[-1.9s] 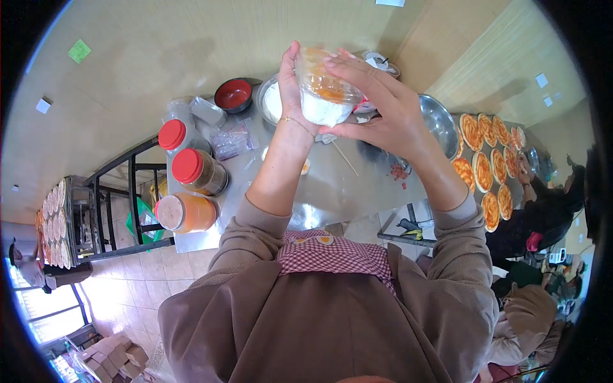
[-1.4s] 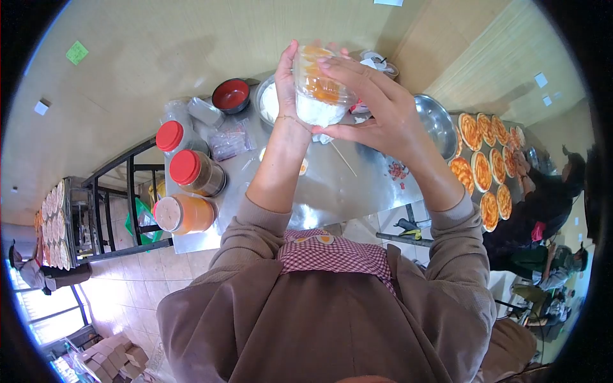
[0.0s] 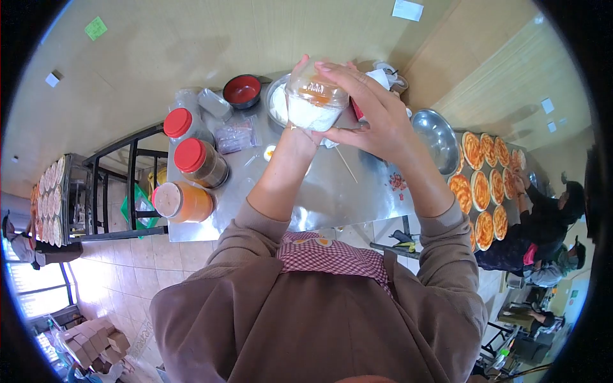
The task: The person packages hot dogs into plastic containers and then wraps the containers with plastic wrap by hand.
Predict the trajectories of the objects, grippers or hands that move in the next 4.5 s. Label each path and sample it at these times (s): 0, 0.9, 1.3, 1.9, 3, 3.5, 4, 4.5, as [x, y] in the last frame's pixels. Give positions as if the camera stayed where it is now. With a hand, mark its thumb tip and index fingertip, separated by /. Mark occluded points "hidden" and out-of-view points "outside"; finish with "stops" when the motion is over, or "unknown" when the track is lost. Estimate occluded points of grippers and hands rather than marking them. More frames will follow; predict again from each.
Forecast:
oblong container of cream with orange topping: [315, 103] [314, 102] [307, 108] [295, 107] [292, 104] [273, 99] [291, 97] [299, 100]
clear oblong plastic lid: [318, 84] [313, 86] [304, 95] [284, 93] [283, 94] [287, 93] [288, 89] [290, 89]
left hand: [294, 61]/[324, 61] [282, 59]/[324, 61] [274, 65]/[314, 63] [256, 67]/[294, 62] [251, 71]/[284, 61] [225, 109]/[250, 72] [250, 102]/[272, 74] [262, 97]/[280, 74]
right hand: [322, 134]/[323, 73] [315, 145]/[303, 89] [312, 140]/[295, 98] [308, 134]/[302, 102] [304, 133]/[307, 91] [303, 136]/[334, 84] [299, 121]/[307, 74] [303, 109]/[314, 65]

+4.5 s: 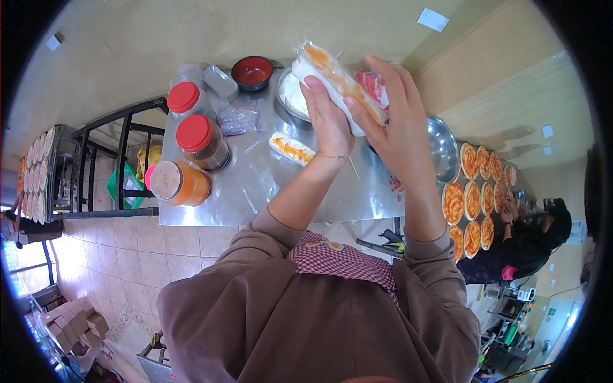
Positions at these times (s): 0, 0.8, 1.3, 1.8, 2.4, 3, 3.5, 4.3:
oblong container of cream with orange topping: [335, 90] [340, 87] [338, 86] [339, 159] [365, 166] [341, 186] [322, 190] [322, 190]
clear oblong plastic lid: [343, 79] [351, 78] [347, 79] [345, 157] [370, 163] [343, 184] [320, 190] [263, 185]
left hand: [301, 80]/[318, 60] [299, 75]/[292, 60] [305, 81]/[300, 63] [319, 148]/[323, 137] [349, 156]/[353, 144] [321, 180]/[339, 173] [269, 190]/[254, 181] [250, 170]/[244, 164]
right hand: [352, 102]/[372, 60] [348, 107]/[372, 75] [341, 110]/[359, 75] [342, 178]/[351, 151] [369, 184]/[376, 162] [341, 204]/[345, 180] [324, 205]/[321, 186] [258, 197]/[261, 173]

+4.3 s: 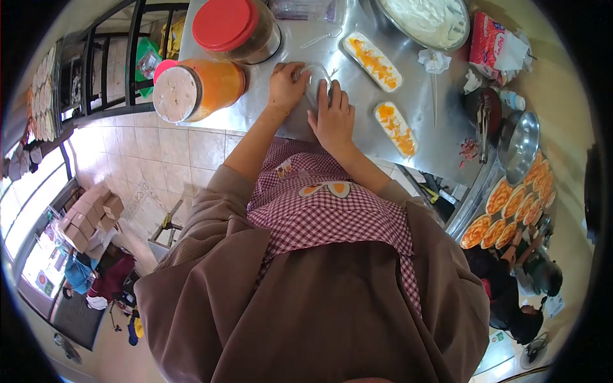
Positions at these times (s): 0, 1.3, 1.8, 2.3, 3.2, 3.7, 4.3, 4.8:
clear oblong plastic lid: hidden hidden outside outside outside outside outside [427, 70]
clear oblong plastic lid: hidden hidden hidden hidden hidden outside outside [422, 69]
left hand: [307, 72]/[300, 61] [308, 62]/[299, 38] [322, 23]/[317, 11] [323, 27]/[323, 17] [331, 27]/[330, 16] [330, 25]/[329, 15] outside [419, 82]/[420, 51]
right hand: [311, 111]/[323, 82] [321, 66]/[327, 47] outside outside outside outside [344, 15]/[347, 7] [403, 107]/[406, 93]

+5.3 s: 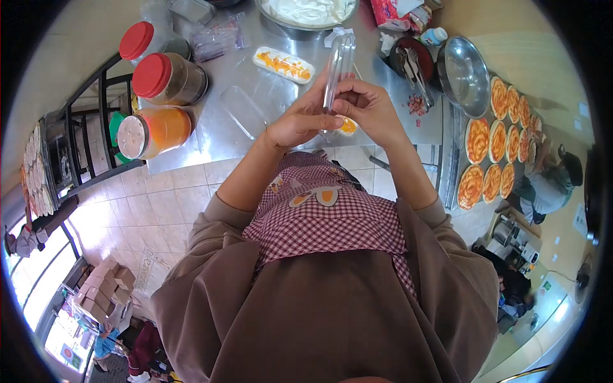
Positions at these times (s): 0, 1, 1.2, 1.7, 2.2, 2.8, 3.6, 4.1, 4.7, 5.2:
clear oblong plastic lid: [338, 77] [369, 113] [368, 113] [372, 119] [361, 145] [361, 150] [331, 144] [326, 126] [327, 112] [333, 113]
clear oblong plastic lid: [336, 77] [360, 104] [359, 104] [365, 112] [355, 138] [352, 145] [269, 122] [258, 104] [263, 86] [263, 86]
left hand: [342, 124]/[339, 61] [358, 146]/[371, 90] [354, 146]/[369, 90] [358, 141]/[362, 114] [348, 162]/[352, 144] [345, 161]/[350, 148] [256, 119]/[254, 117] [244, 101]/[234, 91] [310, 99]/[306, 92] [309, 102]/[309, 92]
right hand: [331, 106]/[329, 94] [361, 126]/[358, 118] [361, 121]/[357, 116] [365, 128]/[364, 115] [356, 152]/[352, 143] [351, 158]/[349, 150] [332, 155]/[336, 142] [335, 143]/[346, 116] [332, 131]/[341, 107] [356, 123]/[357, 123]

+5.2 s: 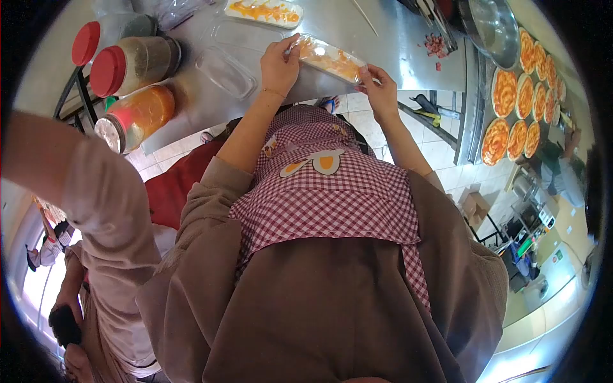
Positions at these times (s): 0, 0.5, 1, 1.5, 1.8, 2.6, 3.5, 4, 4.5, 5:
clear oblong plastic lid: [330, 57] [332, 57] [339, 61] [340, 60] [338, 60] [342, 65] [340, 69] [330, 64] [348, 77] [327, 62]
left hand: [300, 47]/[298, 36] [301, 47]/[307, 32] [337, 65]/[341, 43] [342, 71]/[342, 42] [342, 71]/[339, 41] [347, 75]/[338, 42] [344, 66]/[334, 37] [299, 51]/[293, 35] unknown
right hand: [362, 68]/[364, 67] [361, 67]/[361, 65] [361, 68]/[361, 67] [363, 67]/[360, 65] [363, 61]/[360, 61] [363, 62]/[363, 65] [361, 65]/[366, 63] [346, 89]/[358, 59] stops

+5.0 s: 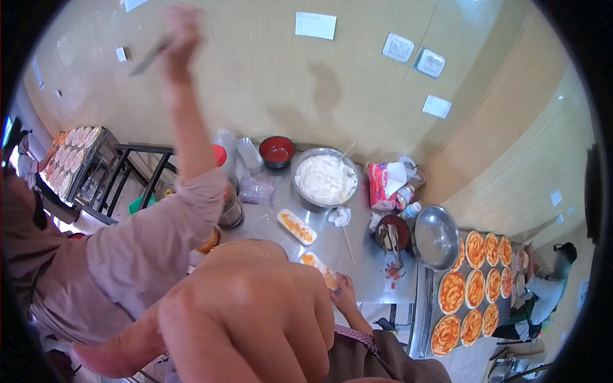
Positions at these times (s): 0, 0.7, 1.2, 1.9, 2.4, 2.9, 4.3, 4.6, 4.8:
left hand: outside [315, 203]/[321, 214] [308, 253]/[304, 250] stops
right hand: [325, 290]/[338, 273] [325, 290]/[339, 270] [337, 286]/[342, 285] [340, 279]/[339, 281] [340, 280]/[340, 280] [326, 289]/[343, 276] stops

